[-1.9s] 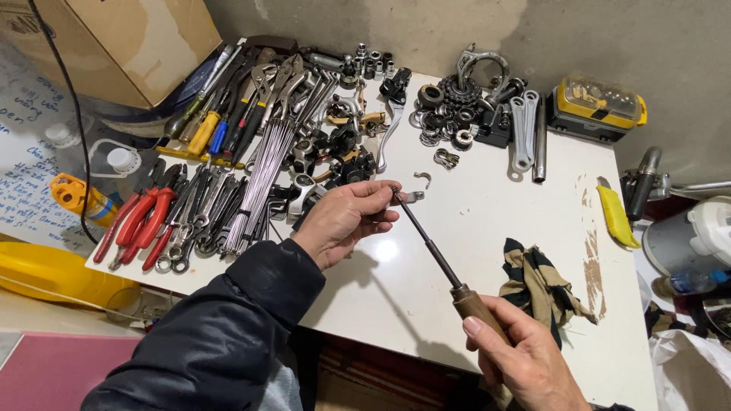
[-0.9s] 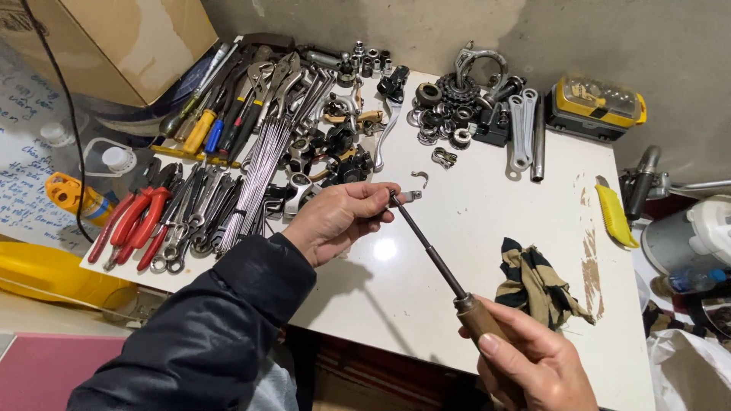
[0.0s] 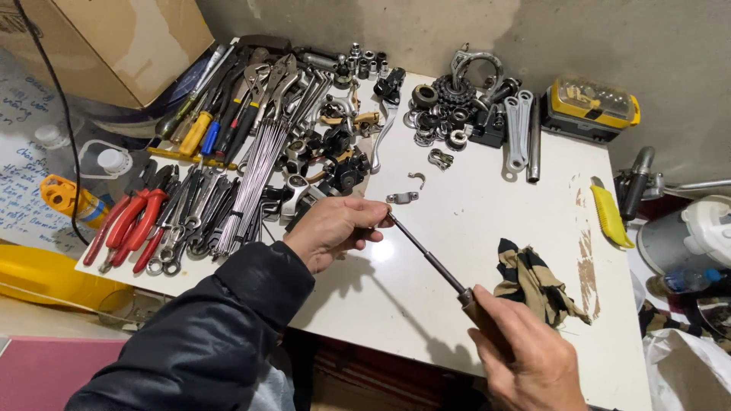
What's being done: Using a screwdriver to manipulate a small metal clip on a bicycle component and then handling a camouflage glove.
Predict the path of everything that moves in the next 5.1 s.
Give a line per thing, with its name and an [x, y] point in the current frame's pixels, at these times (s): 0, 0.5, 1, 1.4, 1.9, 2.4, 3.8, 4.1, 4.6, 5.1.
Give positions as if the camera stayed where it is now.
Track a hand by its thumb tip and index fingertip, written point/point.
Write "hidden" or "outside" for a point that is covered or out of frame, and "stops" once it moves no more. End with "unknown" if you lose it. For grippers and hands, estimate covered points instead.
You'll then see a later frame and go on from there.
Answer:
wooden-handled screwdriver: [465, 296] [459, 304] [459, 294] [459, 289] [459, 287] [453, 288] [450, 285] [454, 280] stops
small metal bicycle component: [375, 219] [383, 213] [378, 208] [373, 211] [374, 209] [373, 207] stops
left hand: [384, 212]/[388, 212] [388, 202]/[394, 198] [383, 198]/[388, 193] [382, 198]/[388, 201] [382, 196]/[385, 196] [379, 195]/[384, 195] [372, 194]/[386, 190] [373, 193]/[382, 189] stops
right hand: [475, 333]/[478, 291] [493, 329]/[455, 316] [504, 316]/[469, 298] [485, 319]/[481, 291] [489, 314]/[478, 295] [496, 297]/[459, 295] [484, 318]/[470, 297] [506, 299]/[480, 291] [501, 296]/[464, 293] [495, 310]/[481, 292]

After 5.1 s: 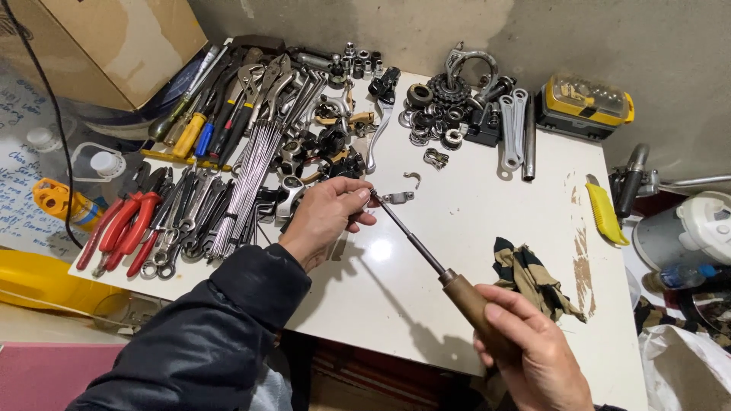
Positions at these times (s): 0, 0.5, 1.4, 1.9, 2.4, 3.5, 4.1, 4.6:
wooden-handled screwdriver: [448, 276] [450, 278] [452, 285] [446, 286] [443, 293] stops
right hand: [490, 309]/[476, 291] [483, 317]/[481, 290] [484, 312]/[475, 293] [487, 301]/[457, 294] [480, 311]/[445, 302] [474, 308]/[443, 304] [454, 333]/[448, 301] [451, 336]/[455, 294]

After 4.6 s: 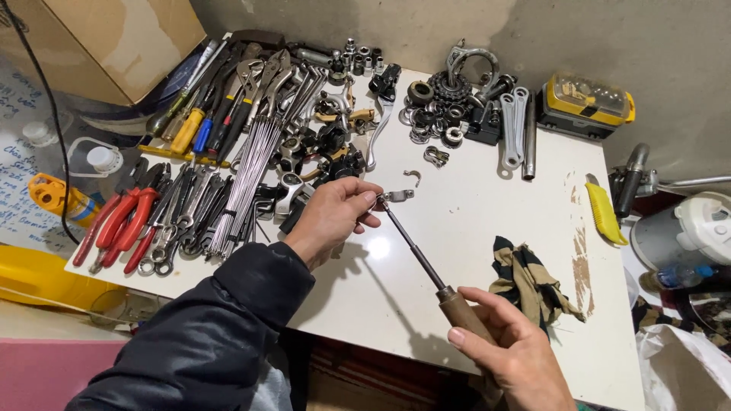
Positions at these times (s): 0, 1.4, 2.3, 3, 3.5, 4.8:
wooden-handled screwdriver: [445, 293] [445, 295] [458, 297] [478, 279] [470, 236] [439, 212]
small metal bicycle component: [375, 204] [377, 205] [388, 206] [384, 211] [414, 243] [394, 238]
tiny black cap piece: hidden hidden hidden hidden [433, 242] [416, 222]
left hand: [370, 195]/[383, 194] [378, 193]/[387, 193] [391, 191]/[398, 197] [392, 193]/[403, 197] [431, 229]/[432, 233] [408, 214]/[405, 216]
right hand: [452, 334]/[456, 292] [464, 326]/[451, 300] [473, 333]/[470, 301] [489, 315]/[473, 308] [435, 247]/[440, 249] [418, 236]/[416, 233]

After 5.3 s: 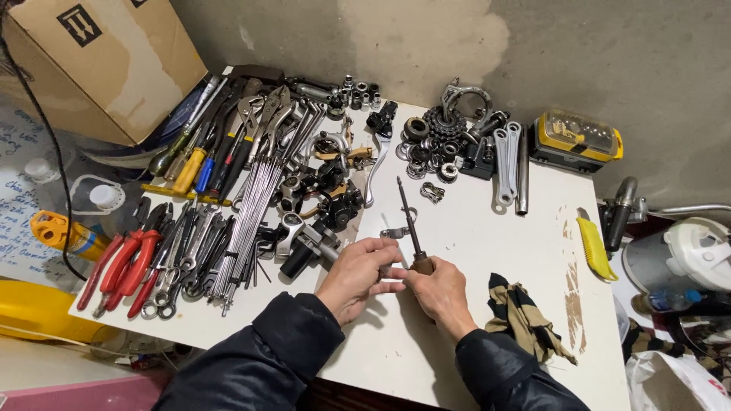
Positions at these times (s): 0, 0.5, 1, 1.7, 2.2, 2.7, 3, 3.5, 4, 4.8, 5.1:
wooden-handled screwdriver: [420, 257] [434, 250] [442, 262] [451, 286] [466, 292] [452, 322] [450, 321] [449, 320] [456, 328] [456, 312] [457, 309]
small metal bicycle component: [386, 268] [376, 255] [405, 263] [424, 305] [403, 249] [387, 233] [385, 236] [381, 236] [385, 235] [382, 231] [379, 232]
left hand: [395, 249]/[394, 244] [375, 237]/[379, 231] [396, 244]/[402, 245] [430, 297]/[439, 300] [404, 243]/[416, 240] [386, 218]/[391, 226] [385, 220]/[390, 224] [386, 227]/[391, 222] [387, 229]/[396, 224] [385, 226]/[391, 218] [386, 230]/[387, 219]
right hand: [410, 277]/[413, 273] [406, 270]/[410, 261] [408, 276]/[420, 273] [433, 305]/[438, 313] [459, 332]/[450, 291] [459, 354]/[456, 316] [457, 351]/[453, 313] [451, 354]/[453, 311] [468, 364]/[447, 353] [489, 322]/[459, 324] [470, 339]/[476, 310]

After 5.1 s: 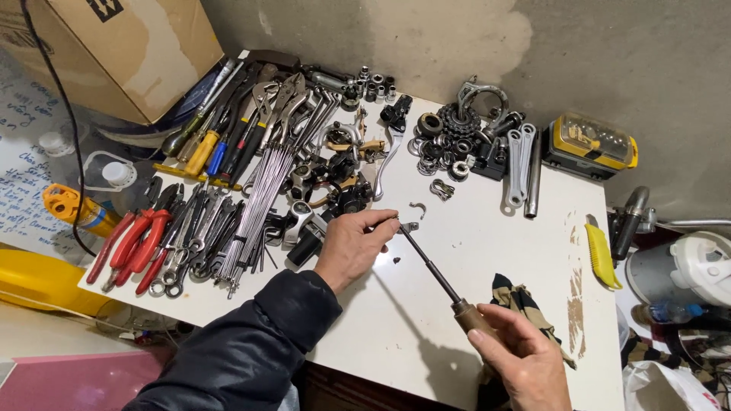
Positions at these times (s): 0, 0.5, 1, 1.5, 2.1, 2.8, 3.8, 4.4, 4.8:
wooden-handled screwdriver: [460, 306] [456, 306] [452, 310] [454, 312] [451, 309] [452, 306] [452, 308] [447, 311] [445, 315]
right hand: [472, 336]/[479, 308] [473, 338]/[469, 308] [472, 328]/[463, 316] [483, 321]/[454, 320] [485, 324]/[454, 326] [479, 325]/[463, 310] [463, 340]/[464, 311] [473, 333]/[454, 319] [468, 330]/[442, 328]

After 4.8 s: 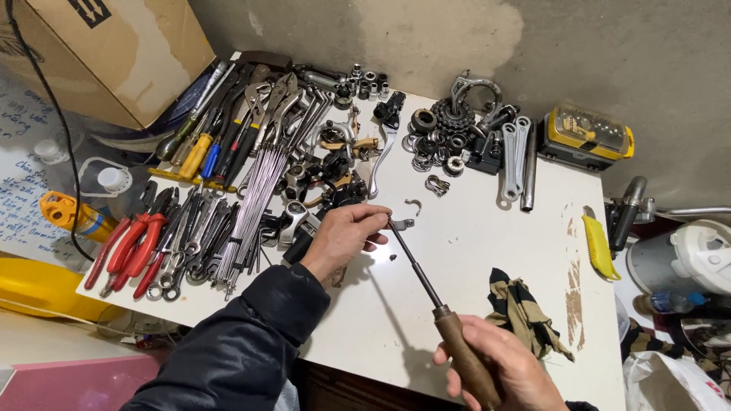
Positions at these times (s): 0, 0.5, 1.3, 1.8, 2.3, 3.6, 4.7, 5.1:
wooden-handled screwdriver: [441, 312] [440, 313] [446, 313] [447, 313] [446, 317] [460, 310] [385, 298] [369, 280]
small metal bicycle component: [384, 223] [385, 222] [387, 225] [377, 224] [371, 219] hidden [366, 247] [371, 251]
left hand: [384, 217]/[390, 213] [385, 218]/[392, 211] [387, 218]/[394, 211] [370, 220]/[387, 211] [392, 220]/[392, 228] [389, 246]/[382, 248] [363, 250]/[364, 253] [377, 253]/[376, 260]
right hand: [463, 326]/[438, 324] [450, 343]/[445, 309] [443, 346]/[450, 310] [445, 345]/[452, 310] [445, 350]/[449, 314] [460, 339]/[463, 313] [378, 317]/[381, 307] [359, 310]/[366, 287]

